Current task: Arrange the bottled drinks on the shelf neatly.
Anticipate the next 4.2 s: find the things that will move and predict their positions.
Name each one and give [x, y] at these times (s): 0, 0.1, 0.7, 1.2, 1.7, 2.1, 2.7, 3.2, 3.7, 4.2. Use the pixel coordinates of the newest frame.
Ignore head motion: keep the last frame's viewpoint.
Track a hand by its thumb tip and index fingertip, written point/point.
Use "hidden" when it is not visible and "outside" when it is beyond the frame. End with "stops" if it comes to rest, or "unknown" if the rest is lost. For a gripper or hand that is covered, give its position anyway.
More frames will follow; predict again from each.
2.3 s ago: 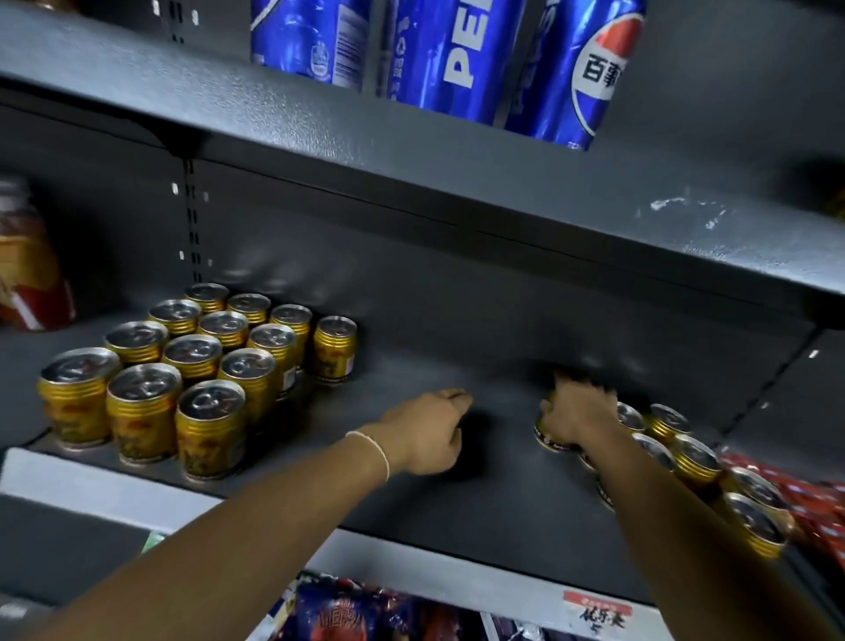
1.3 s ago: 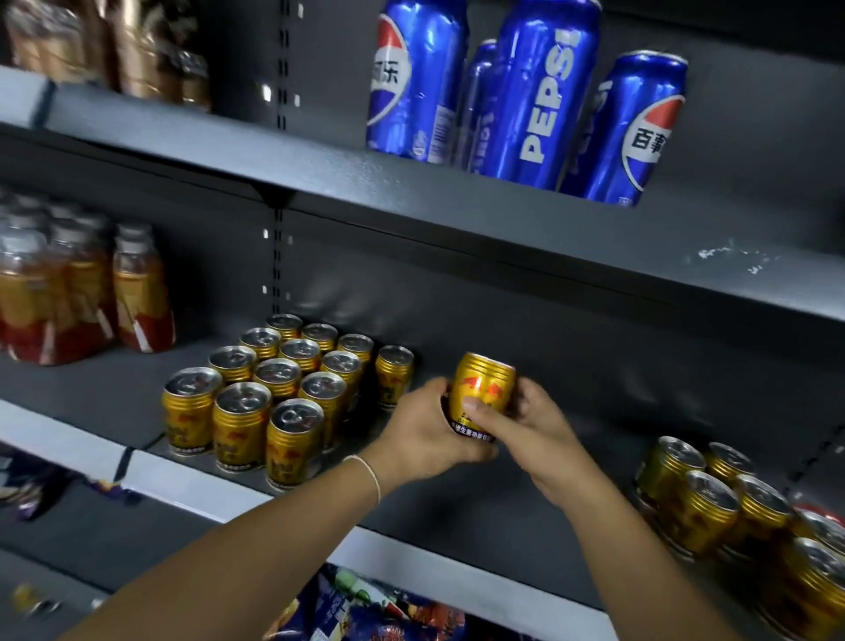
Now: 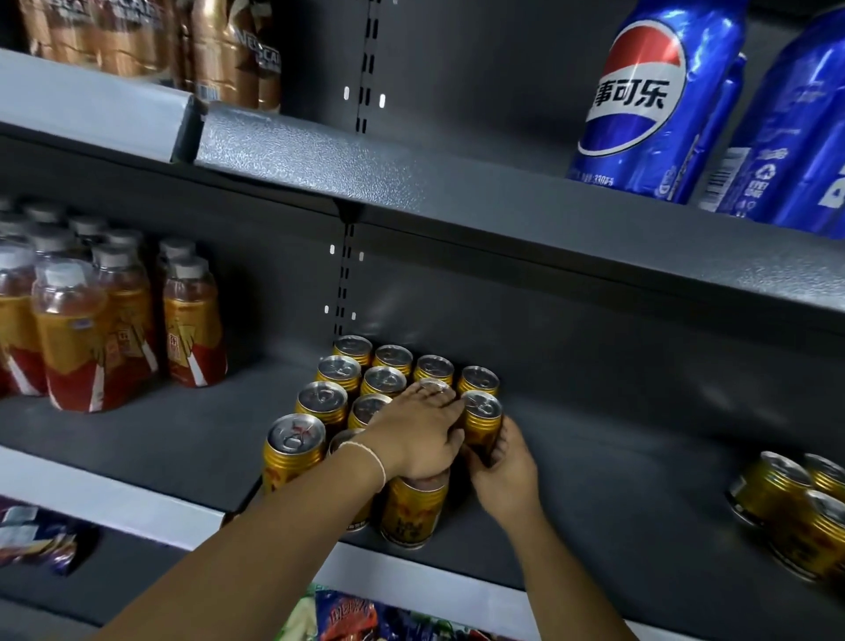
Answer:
gold Red Bull can: [812, 533] [812, 533] [812, 533] [812, 533] [812, 533] [812, 533] [803, 532] [764, 526] [668, 470] [513, 477]
left hand: [466, 426]/[465, 388] [465, 425]/[463, 388] [445, 418]/[446, 393] [444, 420]/[440, 402] [447, 424]/[443, 401] [574, 465]/[574, 450] [775, 552]/[763, 509] [783, 585]/[761, 515] [697, 544]/[661, 459] [452, 433]/[459, 422]
right hand: [460, 455]/[479, 415] [458, 457]/[477, 416] [458, 465]/[481, 420] [460, 458]/[479, 429] [458, 455]/[494, 422] [614, 498]/[608, 491] [810, 520]/[825, 487] [767, 510]/[777, 464] [664, 481]/[657, 450] [491, 499]/[514, 453]

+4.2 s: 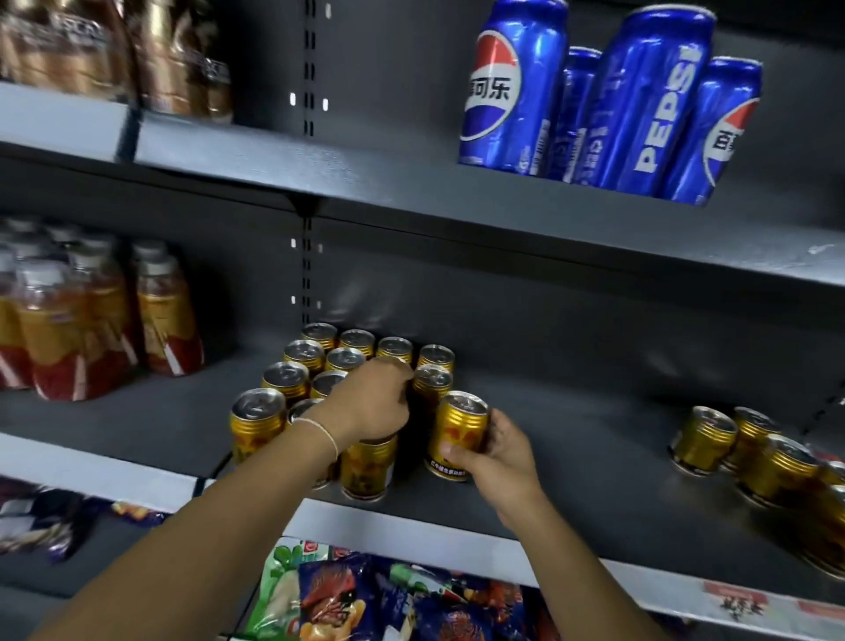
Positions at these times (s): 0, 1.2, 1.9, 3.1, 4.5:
gold Red Bull can: [458, 435] [431, 426] [432, 427] [430, 418] [430, 418]
gold Red Bull can: [828, 529] hidden hidden [825, 522] [463, 456]
left hand: [399, 397]/[408, 389] [394, 406]/[415, 383] [395, 406]/[416, 384] [782, 535]/[787, 501] [392, 416]/[405, 397]
right hand: [438, 455]/[460, 415] [412, 467]/[441, 402] [410, 461]/[442, 412] [829, 515]/outside [450, 466]/[468, 434]

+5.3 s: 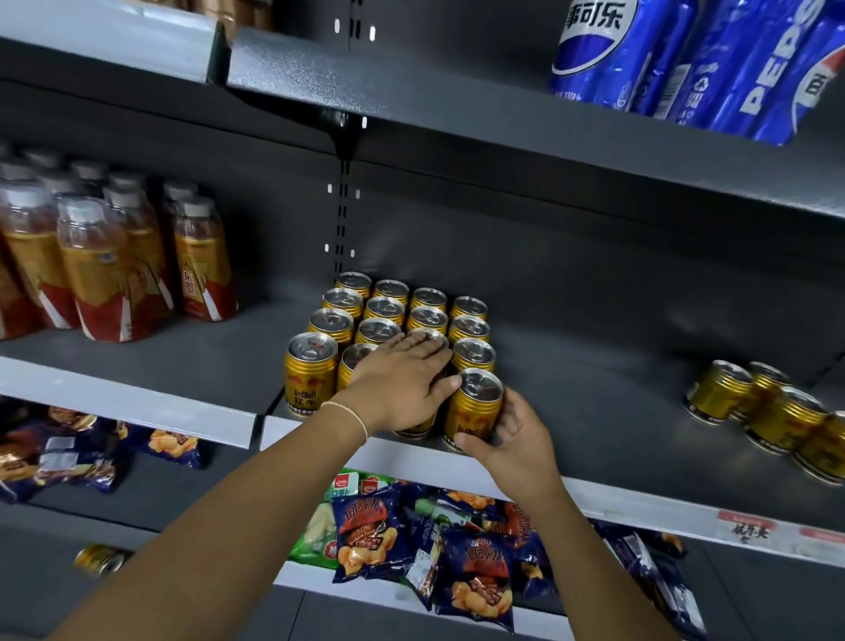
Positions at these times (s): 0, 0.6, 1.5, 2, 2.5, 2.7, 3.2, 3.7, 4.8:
gold Red Bull can: [825, 448] [825, 448] [825, 448] [825, 448] [821, 432] [815, 437] [792, 436] [638, 368] [504, 335]
left hand: [458, 372]/[452, 340] [448, 368]/[444, 336] [452, 368]/[444, 333] [592, 388]/[583, 372] [766, 437]/[749, 408] [793, 451]/[776, 423] [818, 470]/[805, 415] [663, 404]/[650, 355] [484, 324]/[489, 302]
right hand: [453, 444]/[478, 389] [452, 440]/[476, 391] [456, 441]/[476, 389] [601, 422]/[601, 405] [820, 438]/outside [831, 440]/outside [820, 424]/outside [648, 369]/[651, 348] [491, 364]/[507, 339]

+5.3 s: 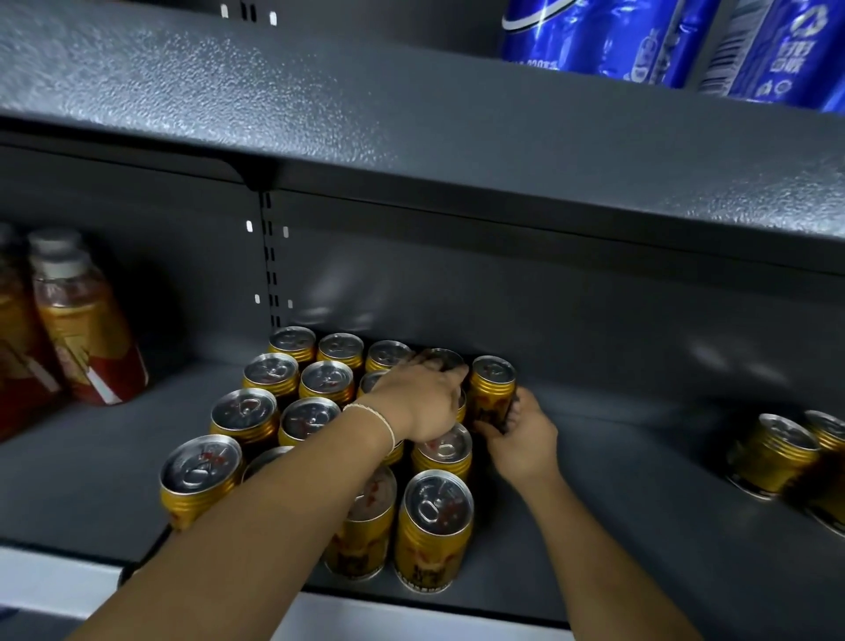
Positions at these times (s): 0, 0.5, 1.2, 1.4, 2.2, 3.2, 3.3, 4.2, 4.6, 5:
gold Red Bull can: [771, 456] [771, 456] [765, 466] [770, 459] [656, 434] [498, 432] [497, 431] [497, 424] [497, 427] [495, 417]
left hand: [459, 391]/[466, 356] [493, 390]/[501, 367] [677, 497]/[669, 474] [679, 511]/[665, 483] [684, 503]/[647, 453] [481, 420]/[475, 390] [482, 419]/[477, 388] [481, 421]/[473, 386] [484, 422]/[475, 395] [642, 453]/[621, 433]
right hand: [476, 430]/[494, 400] [574, 404]/[593, 380] [757, 455]/[750, 417] [758, 457]/[738, 409] [659, 425]/[637, 401] [469, 458]/[497, 415] [471, 460]/[499, 419] [470, 459]/[495, 416] [491, 470]/[511, 410] [692, 463]/[693, 435]

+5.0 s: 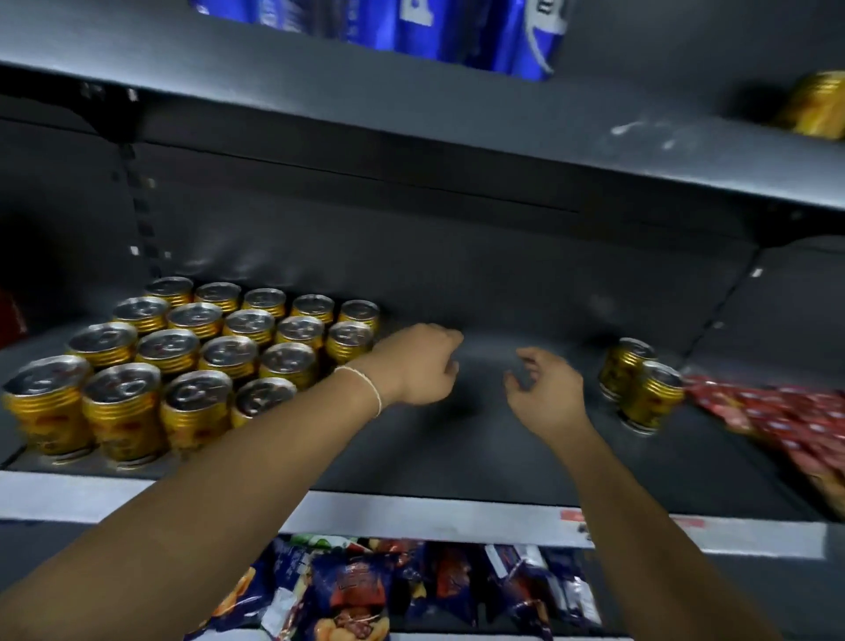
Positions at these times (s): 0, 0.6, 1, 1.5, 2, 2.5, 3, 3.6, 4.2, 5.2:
gold Red Bull can: [651, 397] [637, 388] [595, 401] [434, 370] [373, 366] [348, 396] [348, 396] [354, 390] [351, 390] [345, 381]
left hand: [455, 362]/[448, 351] [580, 416]/[575, 397] [557, 420]/[546, 394] [449, 404]/[429, 379] [352, 403]/[356, 372] [269, 373]/[285, 350] [308, 372]/[321, 343] [306, 371]/[325, 342] [308, 373]/[323, 343] [554, 403]/[551, 375]
right hand: [508, 374]/[516, 355] [625, 394]/[651, 363] [583, 385]/[598, 371] [422, 328]/[448, 317] [350, 354]/[376, 353] [321, 402]/[352, 368] [319, 418]/[359, 367] [334, 436]/[360, 376] [332, 427]/[365, 371] [606, 376]/[621, 343]

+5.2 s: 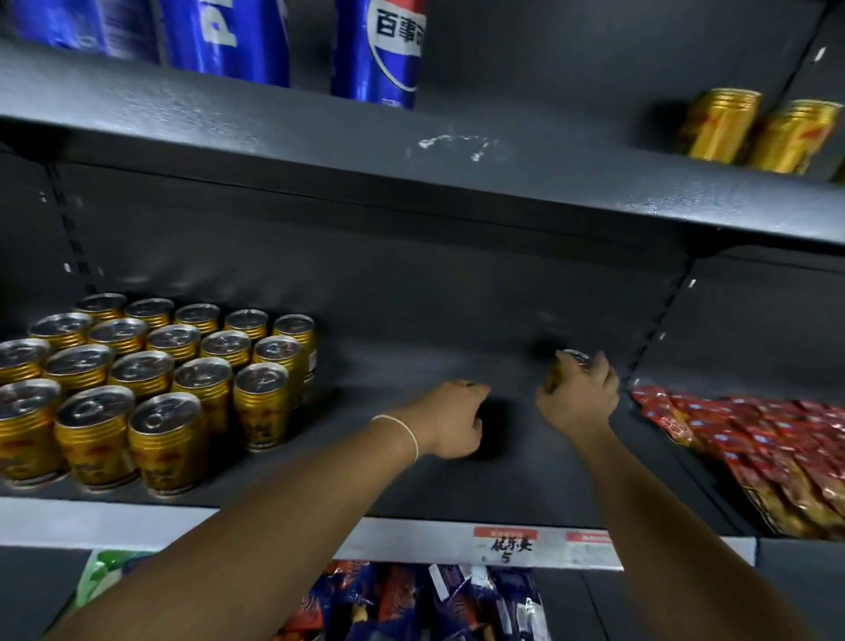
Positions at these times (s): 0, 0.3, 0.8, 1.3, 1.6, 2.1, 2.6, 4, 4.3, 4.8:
gold Red Bull can: [565, 374] [567, 372] [469, 406] [320, 400] [266, 429] [252, 448] [248, 446] [239, 448] [260, 445] [259, 447]
left hand: [475, 416]/[479, 387] [495, 420]/[495, 395] [447, 435]/[427, 371] [306, 448]/[314, 386] [183, 388]/[207, 352] [175, 399]/[200, 382] [175, 400]/[200, 382] outside outside/[7, 365] outside/[38, 346]
right hand: [542, 388]/[559, 355] [552, 378]/[555, 353] [468, 390]/[484, 347] [288, 403]/[326, 362] [244, 448]/[278, 394] [211, 487]/[265, 412] [207, 486]/[253, 425] [193, 404]/[285, 384] [241, 402]/[276, 386] [267, 377]/[254, 385]

